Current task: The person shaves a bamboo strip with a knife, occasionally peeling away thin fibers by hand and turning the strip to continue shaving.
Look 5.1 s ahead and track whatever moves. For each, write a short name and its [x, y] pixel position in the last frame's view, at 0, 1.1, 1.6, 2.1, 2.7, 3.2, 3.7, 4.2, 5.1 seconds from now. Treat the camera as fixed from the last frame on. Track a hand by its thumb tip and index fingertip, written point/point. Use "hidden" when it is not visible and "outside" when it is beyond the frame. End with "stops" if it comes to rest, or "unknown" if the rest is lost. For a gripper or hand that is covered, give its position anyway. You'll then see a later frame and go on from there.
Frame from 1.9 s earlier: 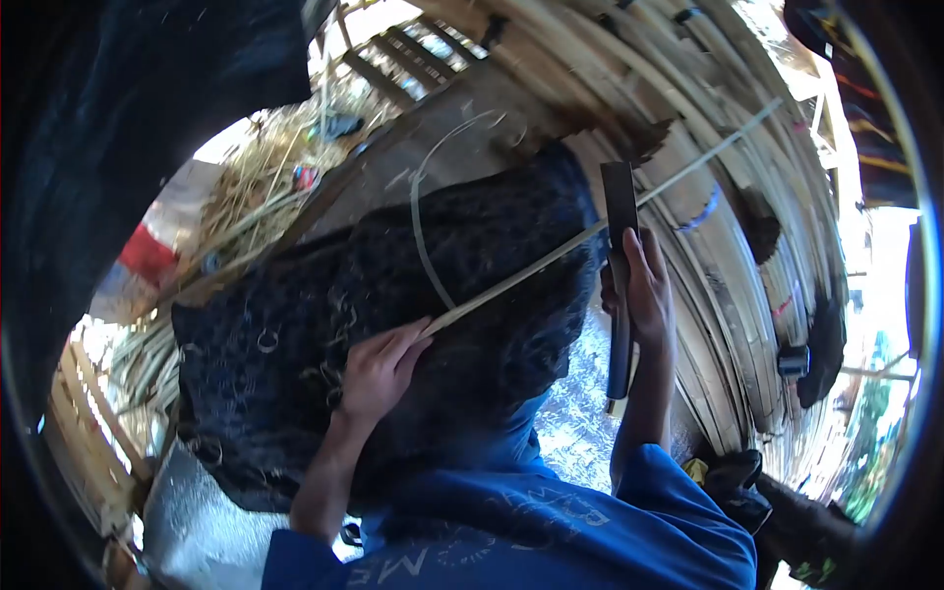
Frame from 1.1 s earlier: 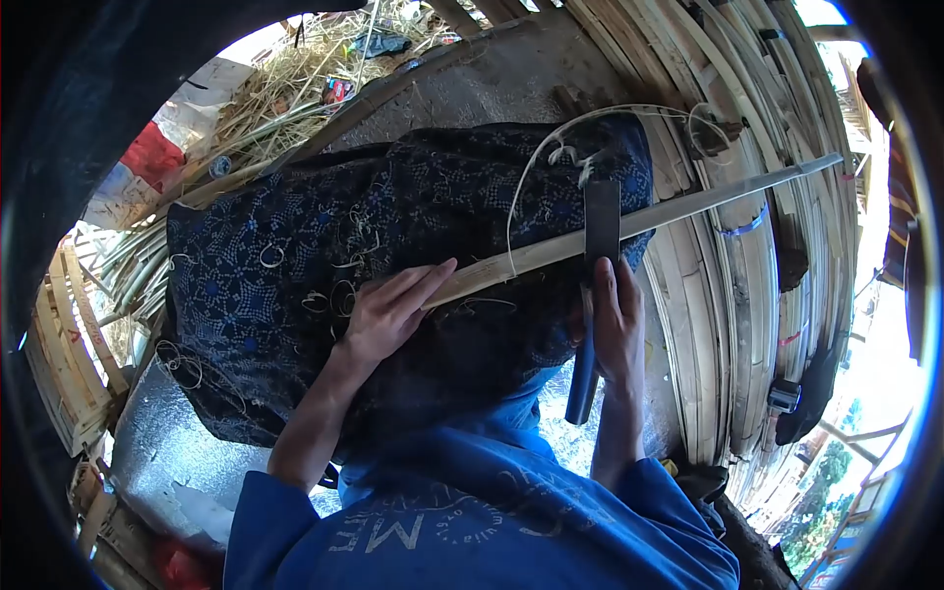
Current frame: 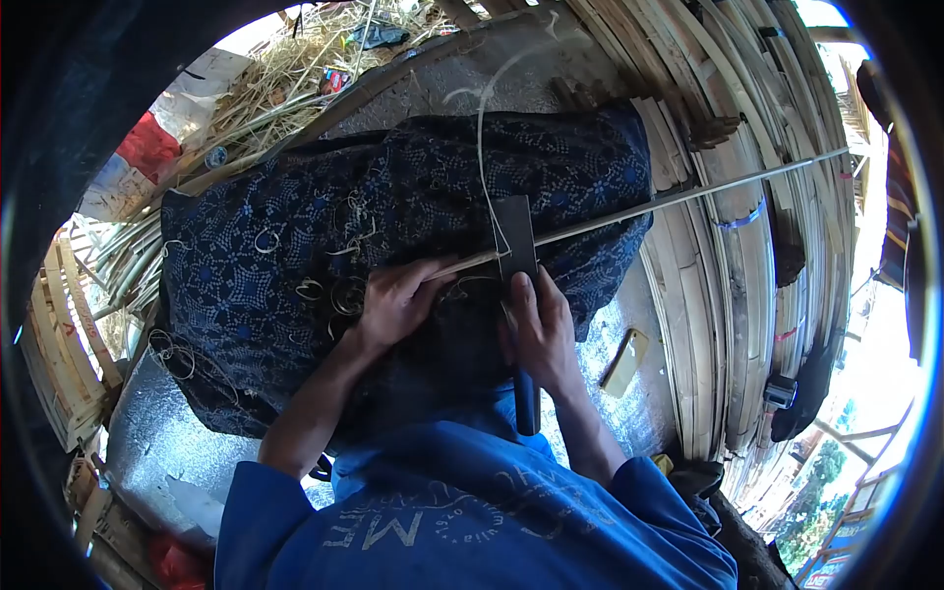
broad-bladed knife: [521, 299] [546, 304] [523, 307] [572, 281] stops
long thin bamboo fiber: [484, 106] [447, 109] [509, 154] [510, 154] [522, 156] hidden hidden hidden hidden
tangle of bamboo shavings: [333, 296] [333, 296] [333, 296] [333, 296] [333, 296] [333, 296] [333, 296] [333, 296] [220, 268]
left hand: [447, 275]/[448, 259] [445, 278]/[447, 262] [448, 282]/[448, 263] [473, 269]/[471, 240] [474, 251]/[470, 245] [233, 151]/[235, 150] [480, 240]/[478, 233] [368, 260]/[361, 234] [245, 264]/[249, 239]
right hand: [521, 275]/[509, 287] [539, 293]/[536, 284] [537, 283]/[521, 295] [576, 251]/[562, 270] stops

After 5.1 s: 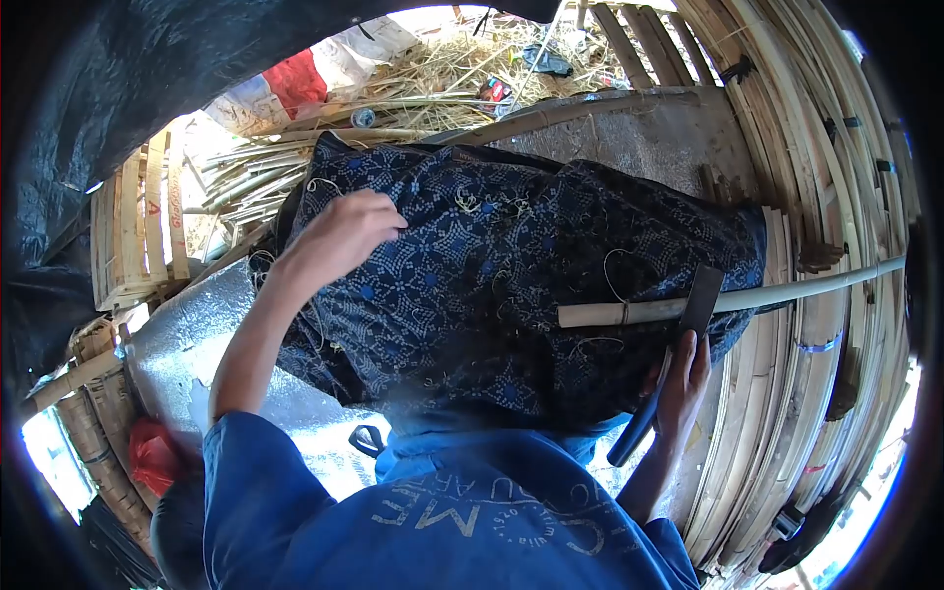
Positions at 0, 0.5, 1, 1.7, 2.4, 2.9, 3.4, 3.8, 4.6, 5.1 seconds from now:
long bamboo strip: [730, 301] [739, 300] [736, 300] [711, 305] [756, 305] [791, 297] [731, 288] [694, 288] stops
broad-bladed knife: [681, 354] [681, 352] [590, 334] [547, 319] [646, 339] [756, 370] [756, 352] [672, 322] [623, 307] [624, 308]
tangle of bamboo shavings: [391, 226] [467, 122] hidden hidden hidden hidden hidden hidden hidden hidden
looped bamboo shaving: [263, 271] [263, 271] [263, 271] [253, 254] hidden hidden hidden hidden hidden hidden
left hand: [397, 230]/[410, 210] [495, 145]/[495, 130] [467, 67]/[444, 46] [247, 243]/[246, 236] [337, 47]/[325, 36] [641, 330]/[644, 302] [515, 287]/[522, 274] [514, 271]/[516, 269] [513, 252]/[511, 256] [516, 303]/[532, 286]
right hand: [694, 329]/[672, 340] [692, 330]/[673, 342] [586, 311]/[580, 320] [532, 304]/[540, 312] [640, 318]/[633, 325] [765, 351]/[752, 347] [763, 330]/[754, 326] [645, 308]/[657, 300] [598, 302]/[613, 288] [601, 301]/[616, 286]

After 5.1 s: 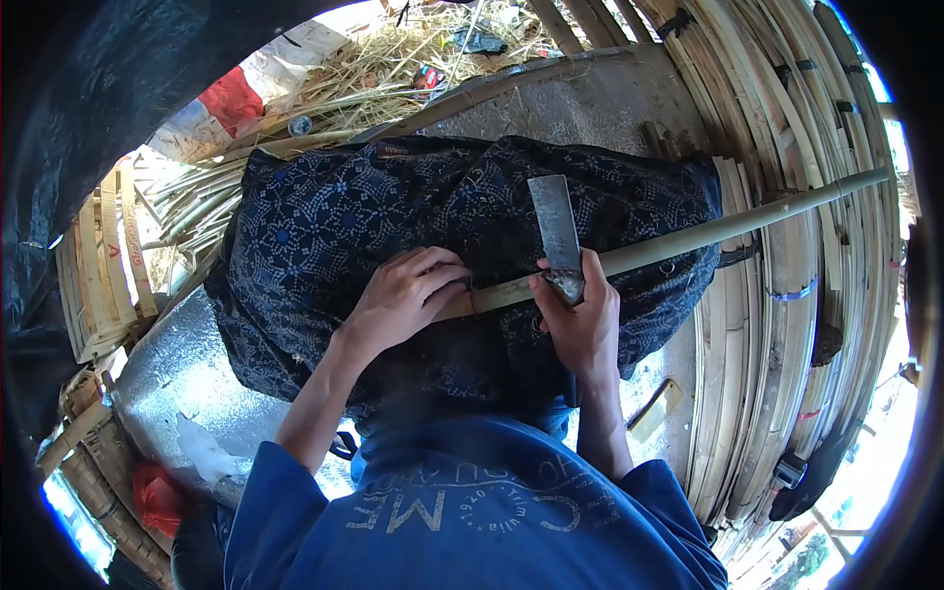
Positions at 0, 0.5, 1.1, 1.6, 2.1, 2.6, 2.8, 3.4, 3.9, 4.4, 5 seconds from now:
long bamboo strip: [642, 254] [643, 253] [647, 265] [646, 267] [643, 269] [645, 272] [624, 271] [588, 263] [585, 275] [547, 277] [564, 280]
broad-bladed knife: [565, 282] [566, 281] [560, 279] [567, 282] [694, 311] [697, 326] [695, 331] [701, 338] [714, 328] [706, 319] [741, 311]
left hand: [454, 291]/[466, 272] [458, 291]/[460, 285] [455, 263]/[454, 257] [465, 307]/[467, 289] [415, 310]/[414, 301] [456, 309]/[443, 282] [412, 304]/[393, 287] [548, 283]/[547, 248] [384, 292]/[362, 278] [395, 284]/[380, 241] [529, 290]/[491, 283]
right hand: [538, 278]/[553, 260] [540, 278]/[553, 261] [538, 278]/[554, 261] [538, 280]/[554, 270] [674, 295]/[681, 275] [717, 303]/[694, 312] [709, 306]/[693, 315] [713, 314]/[697, 321] [736, 302]/[715, 307] [726, 292]/[705, 298] [763, 282]/[738, 290]

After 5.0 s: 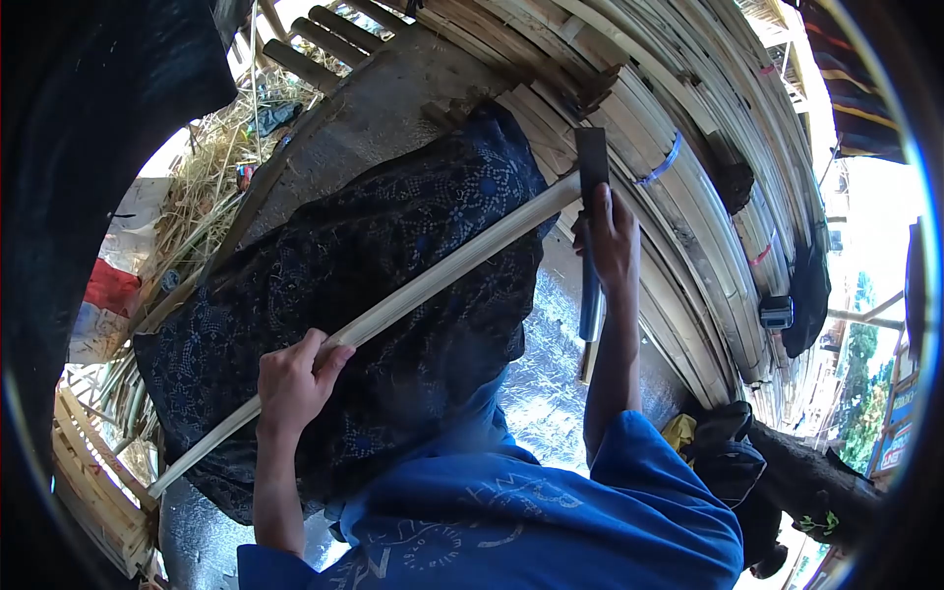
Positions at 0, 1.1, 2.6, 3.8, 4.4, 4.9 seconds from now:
long bamboo strip: [383, 316] [381, 315] [357, 336] [353, 324] [344, 330] [343, 334]
broad-bladed knife: [594, 226] [599, 233] [527, 292] [556, 226] [525, 240] [533, 257]
left hand: [352, 346]/[326, 355] [353, 333]/[327, 353] [341, 354]/[315, 365] [340, 342]/[320, 361] stops
right hand: [599, 185]/[582, 207] [599, 187]/[588, 211] [525, 251]/[522, 260] [541, 181]/[542, 206] [509, 206]/[521, 228] [507, 231]/[513, 253]

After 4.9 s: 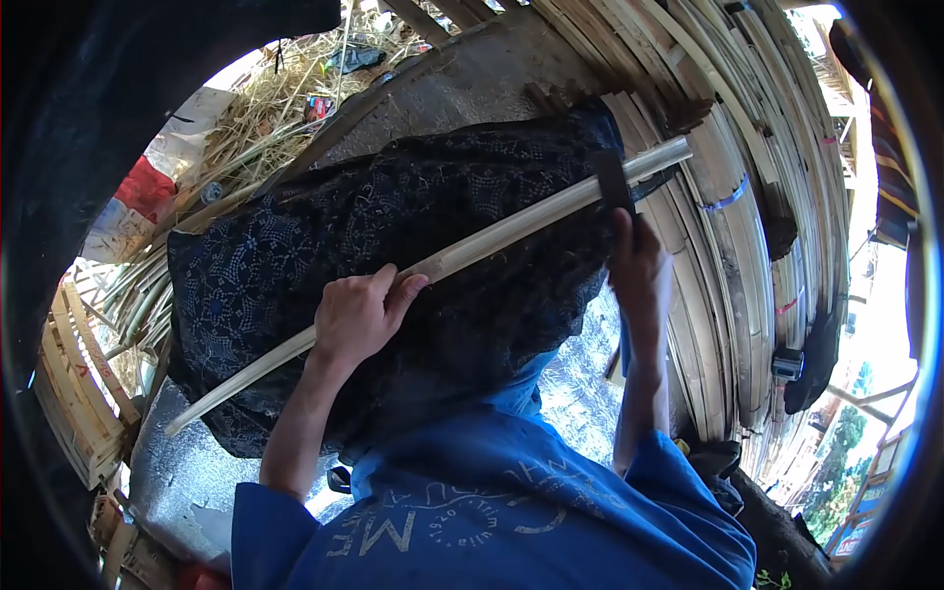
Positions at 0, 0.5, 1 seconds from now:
long bamboo strip: [428, 271] [408, 280] [396, 291]
broad-bladed knife: [624, 243] [571, 276] [520, 304]
left hand: [423, 277]/[390, 294] [391, 293]/[363, 300] [337, 323]/[323, 330]
right hand: [610, 214]/[604, 236] [567, 256]/[555, 258] [518, 301]/[519, 310]

